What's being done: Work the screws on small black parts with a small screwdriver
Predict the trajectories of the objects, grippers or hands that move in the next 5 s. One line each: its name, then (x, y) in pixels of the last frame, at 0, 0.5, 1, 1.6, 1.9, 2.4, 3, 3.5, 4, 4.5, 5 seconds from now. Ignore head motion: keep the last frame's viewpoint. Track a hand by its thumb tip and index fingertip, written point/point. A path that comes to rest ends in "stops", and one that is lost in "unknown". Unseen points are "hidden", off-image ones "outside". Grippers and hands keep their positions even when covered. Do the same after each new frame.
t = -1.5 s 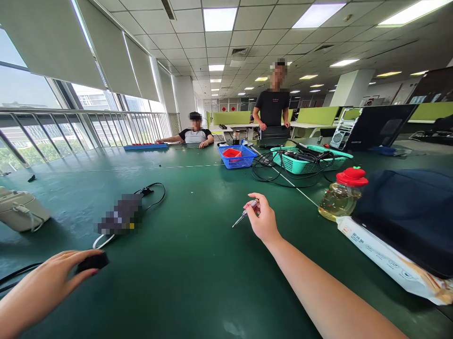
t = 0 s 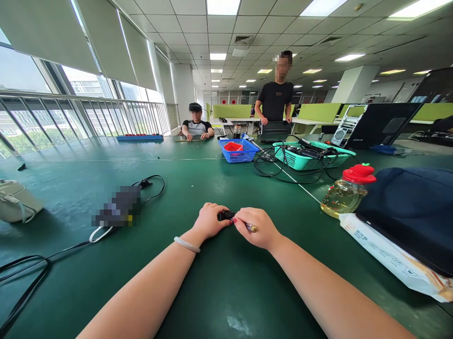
small silver screwdriver: (245, 224) (242, 228) (239, 234) (249, 209) (251, 207) (247, 213) (251, 207) stops
right hand: (235, 218)/(239, 229) (231, 224)/(238, 235) (228, 235)/(237, 239) (240, 199)/(242, 212) (245, 195)/(246, 205) (238, 207)/(241, 219) (246, 198)/(245, 209) (243, 200)/(243, 209) (245, 200)/(251, 206) (249, 202)/(255, 206) (250, 201)/(251, 202)

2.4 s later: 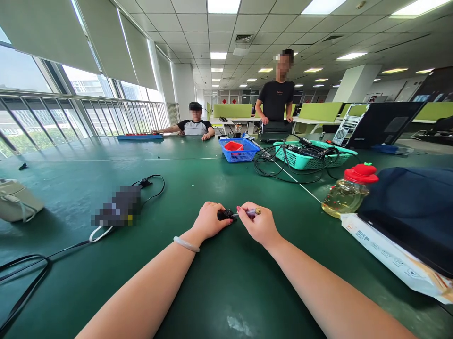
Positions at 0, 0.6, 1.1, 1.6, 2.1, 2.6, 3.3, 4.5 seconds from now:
small silver screwdriver: (247, 213) (251, 207) stops
black plastic part: (226, 215) (225, 215) (225, 215) (226, 217) (228, 218) (228, 219) (229, 223) (230, 223)
left hand: (230, 221)/(225, 215) (230, 221)/(223, 216) (230, 221)/(222, 216) (228, 221)/(229, 214) (228, 222)/(231, 215) (230, 225)/(231, 218) (234, 231)/(231, 223) (235, 231)/(231, 223)
right hand: (238, 206)/(241, 218) (246, 197)/(245, 209) (244, 200)/(244, 209) (245, 200)/(251, 206) (249, 202)/(255, 206) (250, 201)/(251, 202) (258, 189)/(254, 179) (255, 193)/(256, 190)

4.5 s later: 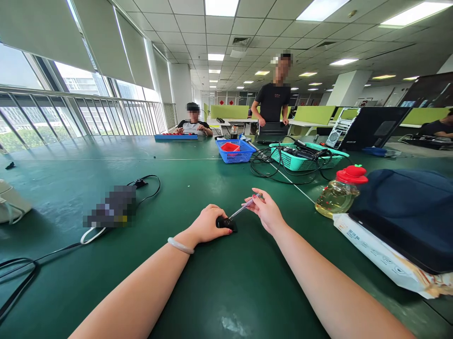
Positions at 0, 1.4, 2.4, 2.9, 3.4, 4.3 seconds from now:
small silver screwdriver: (245, 206) (245, 208) (247, 206) (245, 204) (242, 206) (239, 221)
black plastic part: (226, 224) (227, 223) (226, 222) (221, 215) stops
left hand: (231, 232)/(227, 224) (231, 231)/(233, 218) (229, 227)/(232, 216) (223, 220)/(225, 209) stops
right hand: (251, 194)/(252, 191) (251, 196)/(252, 193) (253, 193)/(255, 193) (251, 192)/(253, 194) (242, 199)/(245, 202) (231, 216)/(232, 227)

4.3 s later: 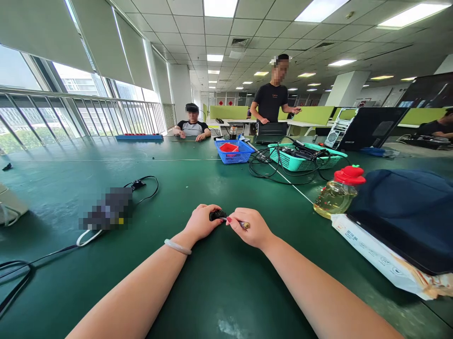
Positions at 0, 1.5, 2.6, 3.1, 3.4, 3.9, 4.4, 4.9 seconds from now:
small silver screwdriver: (236, 222) (239, 218) (243, 211) (244, 214) (241, 216) (236, 222) (232, 224) (236, 218)
right hand: (228, 217)/(229, 229) (235, 211)/(230, 222) (235, 202)/(238, 214) (240, 200)/(242, 216) (234, 214)/(242, 224) (227, 220)/(235, 230) (225, 222)/(232, 231) (227, 212)/(236, 224)

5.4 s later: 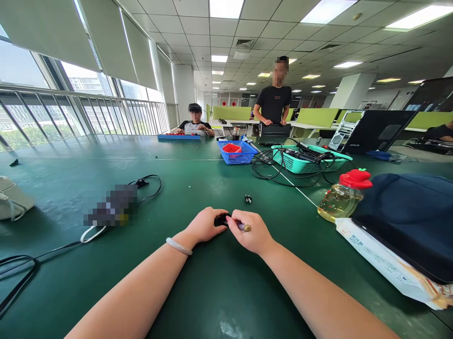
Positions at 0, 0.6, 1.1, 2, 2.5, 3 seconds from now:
small silver screwdriver: (239, 224) (241, 220) (245, 215) (254, 205) (252, 208) (255, 204)
tiny black insert with metal contacts: (248, 199) (248, 199) (248, 199) (237, 207) (231, 212) hidden
left hand: (225, 226)/(229, 215) (225, 227)/(229, 215) (224, 225)/(229, 211) (226, 217)/(226, 212) (227, 221)/(227, 204) (234, 226)/(237, 221)
right hand: (229, 218)/(238, 230) (232, 212)/(242, 224) (234, 207)/(242, 219) (254, 200)/(251, 205) (253, 202)/(250, 208) (263, 199)/(259, 204)

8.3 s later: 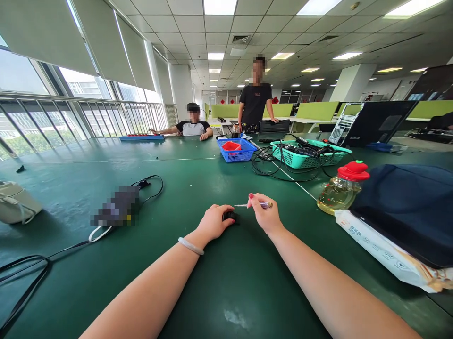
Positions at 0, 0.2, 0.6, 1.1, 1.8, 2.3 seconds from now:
small silver screwdriver: (252, 205) (251, 211) (247, 217) (245, 221) (249, 212) (248, 219)
right hand: (249, 193)/(249, 210) (249, 198)/(249, 217) (236, 210)/(241, 226) (234, 216)/(241, 228) (242, 202)/(246, 218) (237, 215)/(244, 225)

